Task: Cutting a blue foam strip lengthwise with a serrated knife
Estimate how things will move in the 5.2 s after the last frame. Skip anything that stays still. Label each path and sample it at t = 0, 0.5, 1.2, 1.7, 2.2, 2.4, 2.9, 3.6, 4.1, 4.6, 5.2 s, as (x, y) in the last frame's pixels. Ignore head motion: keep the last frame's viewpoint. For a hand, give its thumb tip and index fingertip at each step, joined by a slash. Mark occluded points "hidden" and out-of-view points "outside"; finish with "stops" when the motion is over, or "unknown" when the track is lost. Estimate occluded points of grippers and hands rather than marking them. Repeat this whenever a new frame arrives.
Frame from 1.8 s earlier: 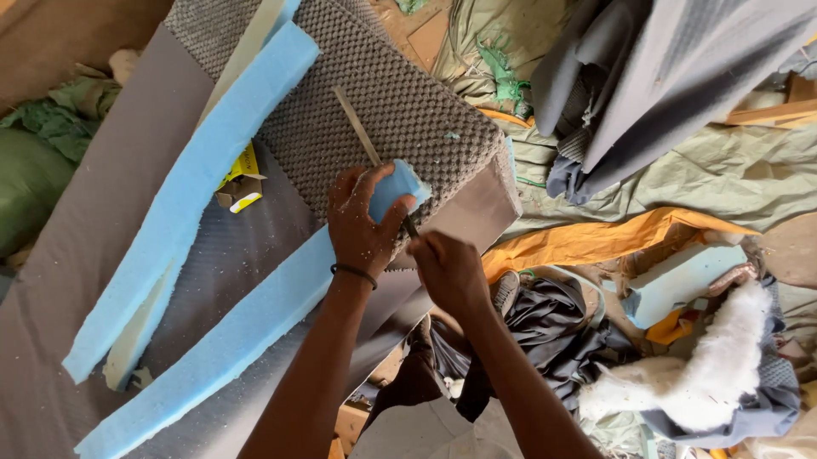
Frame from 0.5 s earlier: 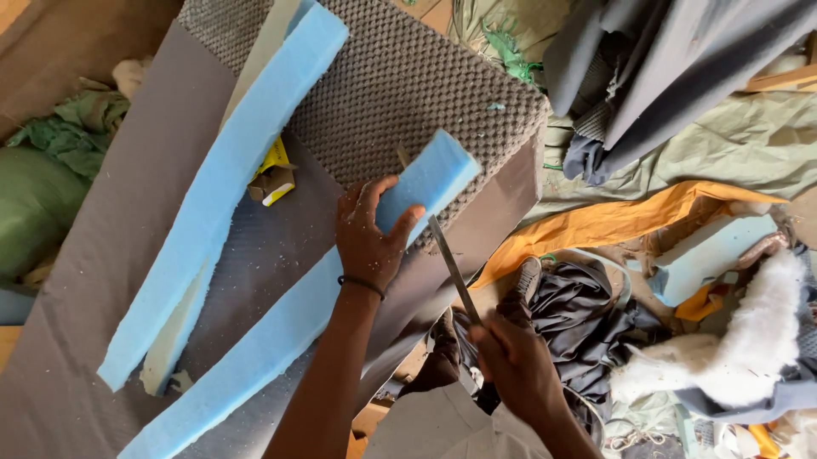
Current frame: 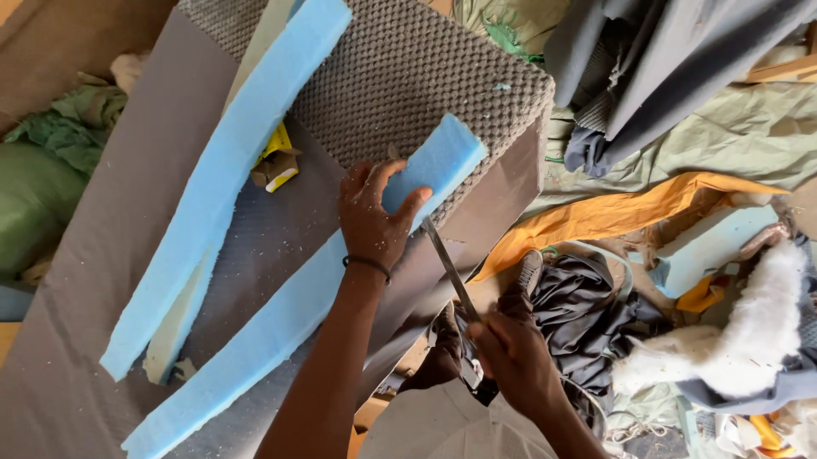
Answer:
long serrated knife: (443, 258) (421, 239) (385, 183) (396, 247) (402, 291) (374, 238) (393, 296) (377, 307) (357, 296) (322, 234) (301, 238)
blue foam strip: (310, 291) (314, 284) (310, 288) (316, 285) (325, 274) (324, 268) (327, 272) (319, 281) (311, 288) stops
left hand: (428, 185)/(403, 162) (422, 185)/(402, 164) (402, 239)/(364, 196) (400, 233)/(366, 199) (394, 233)/(367, 205) (393, 233)/(366, 204) (375, 256)/(342, 206) (358, 283)/(323, 240) (355, 287)/(322, 244) stops
right hand: (468, 319)/(475, 345) (443, 293)/(443, 314) (411, 244)/(415, 266) (413, 298)/(423, 322) (428, 355)/(425, 367) (398, 293)/(394, 307) (421, 364)/(418, 371) (390, 367)/(399, 387) (376, 344)/(387, 363) (355, 292)/(364, 306) (345, 317)/(353, 338)

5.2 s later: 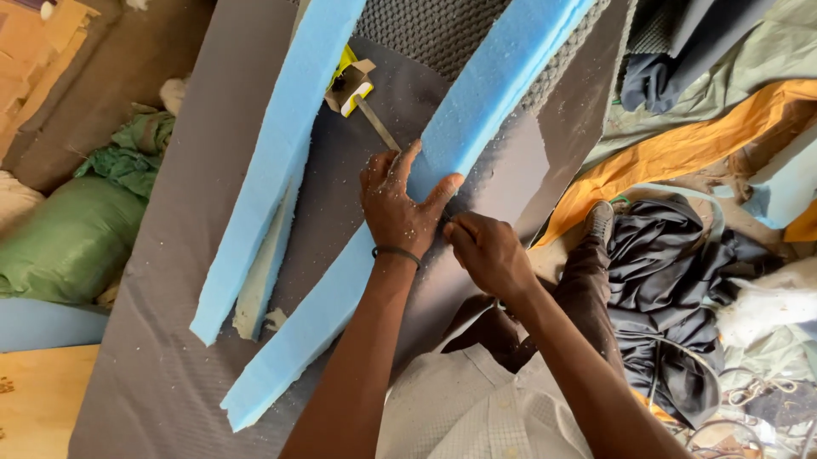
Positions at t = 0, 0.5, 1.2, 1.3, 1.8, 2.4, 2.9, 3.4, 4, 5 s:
long serrated knife: (393, 147) (452, 258) (436, 139) (431, 147) (410, 188) (451, 162) (472, 201) (463, 216) (457, 242) (444, 256)
blue foam strip: (415, 198) (406, 206) (424, 178) (426, 184) (405, 195) (438, 190) (445, 171) (448, 165) (452, 158) (449, 171)
left hand: (459, 176)/(420, 144) (424, 243)/(371, 181) (443, 207)/(401, 162) (434, 217)/(395, 172) (426, 239)/(374, 187) (460, 212)/(408, 163) (459, 208)/(413, 167) (456, 206)/(416, 166) (457, 206)/(417, 167) (412, 280)/(368, 243)
right hand: (449, 231)/(458, 255) (495, 321)/(493, 338) (478, 206)/(476, 216) (469, 204)/(469, 217) (451, 249)/(453, 257) (489, 208)/(480, 222) (517, 249)/(511, 264) (501, 268)/(513, 288) (498, 299)/(508, 317) (490, 317)/(490, 338)

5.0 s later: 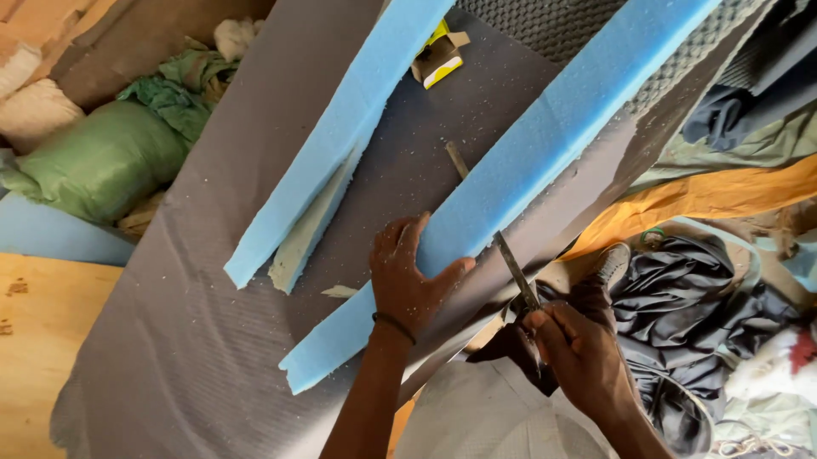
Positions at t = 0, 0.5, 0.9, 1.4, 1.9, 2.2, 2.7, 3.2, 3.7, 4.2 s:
long serrated knife: (502, 245) (505, 182) (530, 178) (522, 157) (530, 220) (490, 147) (471, 160) (502, 243) (489, 246) (461, 216)
blue foam strip: (530, 159) (506, 114) (532, 116) (554, 108) (554, 108) (551, 120) (553, 116) (534, 122) (531, 132) (529, 137)
left hand: (468, 261)/(428, 217) (477, 224)/(432, 180) (499, 210)/(457, 164) (528, 192)/(485, 144) (520, 181)/(486, 147) (522, 185)/(485, 147) (521, 188)/(486, 147) (492, 223)/(453, 176) (481, 226)/(453, 195) (489, 230)/(454, 192)
right hand: (539, 314)/(532, 335) (551, 263)/(539, 275) (560, 238)/(547, 253) (554, 206)/(547, 219) (558, 285)/(567, 311) (521, 218)/(521, 236) (508, 231)/(513, 251) (542, 313)/(538, 331) (523, 313)/(531, 339) (491, 273)/(498, 292)

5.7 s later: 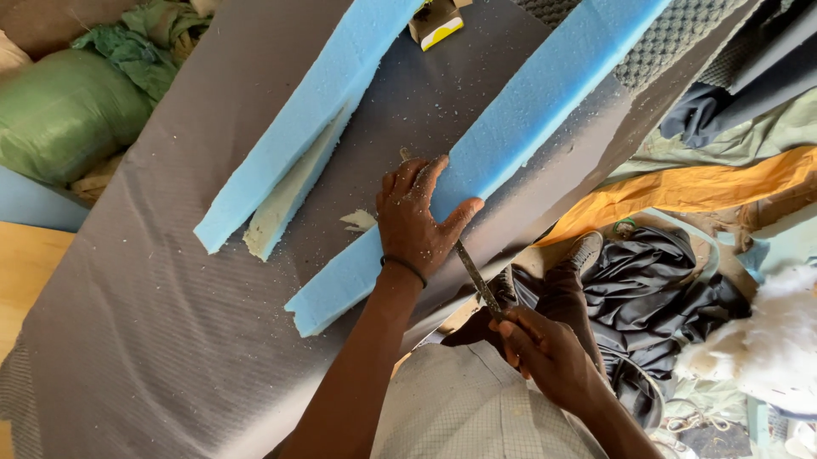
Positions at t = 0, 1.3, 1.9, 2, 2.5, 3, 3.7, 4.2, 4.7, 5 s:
long serrated knife: (463, 258) (429, 228) (411, 239) (393, 211) (418, 274) (387, 235) (405, 296) (384, 287) (394, 303) (349, 270)
blue foam strip: (523, 117) (515, 123) (511, 130) (506, 128) (512, 131) (507, 136) (505, 137) (503, 139) (502, 141) (495, 143)
left hand: (478, 199)/(447, 160) (447, 229)/(412, 192) (442, 226)/(413, 196) (444, 226)/(414, 195) (389, 236)/(369, 216) (386, 246)/(365, 236) (384, 244)/(366, 241) (384, 244)/(364, 242) (356, 277)/(335, 272) (355, 271)/(334, 271)
right hand: (504, 326)/(492, 330) (454, 284)/(458, 302) (441, 291)/(455, 316) (434, 277)/(444, 301) (464, 348)/(466, 366) (424, 299)/(434, 322) (456, 360)/(462, 383) (434, 346)/(438, 365) (454, 368)/(462, 388) (400, 324)/(418, 343)

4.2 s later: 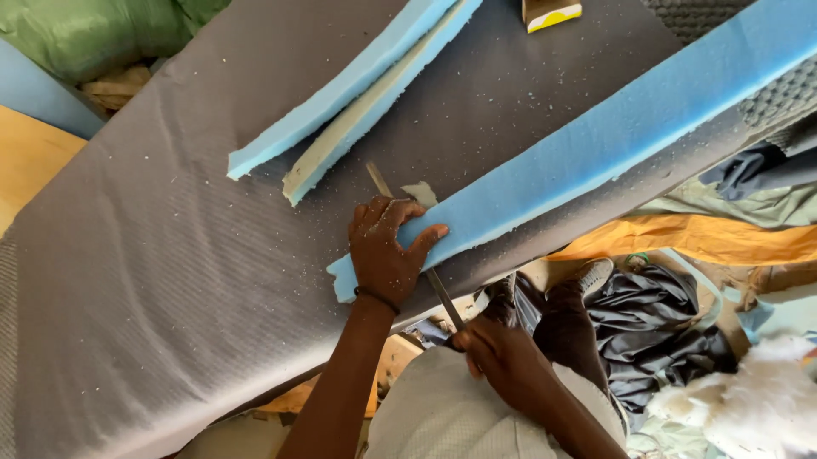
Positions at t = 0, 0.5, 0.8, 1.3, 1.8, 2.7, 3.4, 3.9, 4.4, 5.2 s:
long serrated knife: (428, 268) (434, 286) (394, 242) (380, 254) (391, 294) (395, 324) (415, 332) (524, 172) (527, 164) (527, 164)
blue foam strip: (606, 143) (595, 145) (590, 146) (570, 159) (559, 160) (566, 155) (586, 102) (544, 52) (815, 138) outside
left hand: (444, 224)/(420, 217) (399, 250)/(378, 240) (401, 245)/(378, 239) (404, 243)/(375, 241) (402, 238)/(373, 241) (401, 233)/(382, 220) (356, 221)/(350, 224) (431, 222)/(424, 198) (535, 272)/(536, 245) outside
right hand: (465, 338)/(465, 358) (481, 364)/(483, 385) (434, 309)/(449, 332) (426, 326)/(440, 354) (436, 359)/(453, 385) (453, 381)/(467, 395) (490, 369)/(488, 373) (577, 226)/(589, 209) outside/(810, 87) (686, 299)/(703, 263)

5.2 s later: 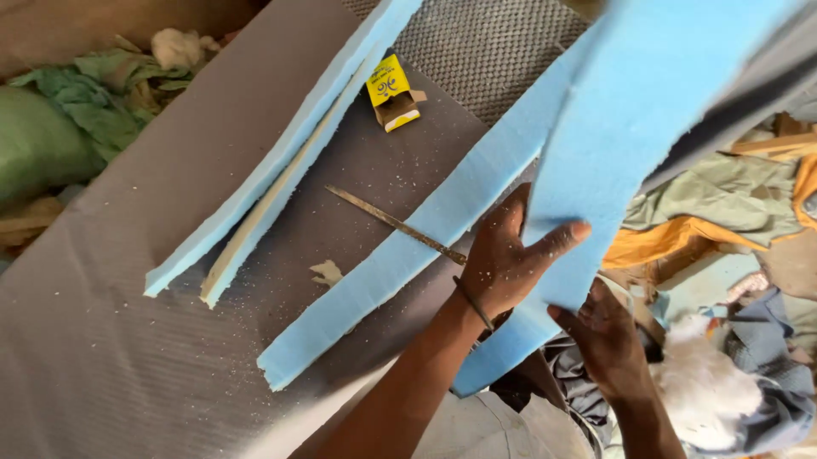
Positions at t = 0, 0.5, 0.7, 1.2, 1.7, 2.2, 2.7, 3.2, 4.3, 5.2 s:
blue foam strip: (594, 166) (378, 258) (316, 340) (271, 452) outside outside outside (312, 434) (480, 124) outside
left hand: (580, 231)/(566, 191) (339, 249)/(331, 232) (184, 340)/(205, 311) outside outside outside outside (272, 440)/(280, 393) (556, 233)/(553, 228) outside
right hand: (549, 309)/(556, 278) (428, 282)/(427, 257) (371, 365)/(369, 331) (352, 408)/(363, 373) outside/(164, 446) (41, 377)/(64, 354) (120, 404)/(130, 372) (253, 393)/(261, 368) (596, 357)/(594, 324) outside

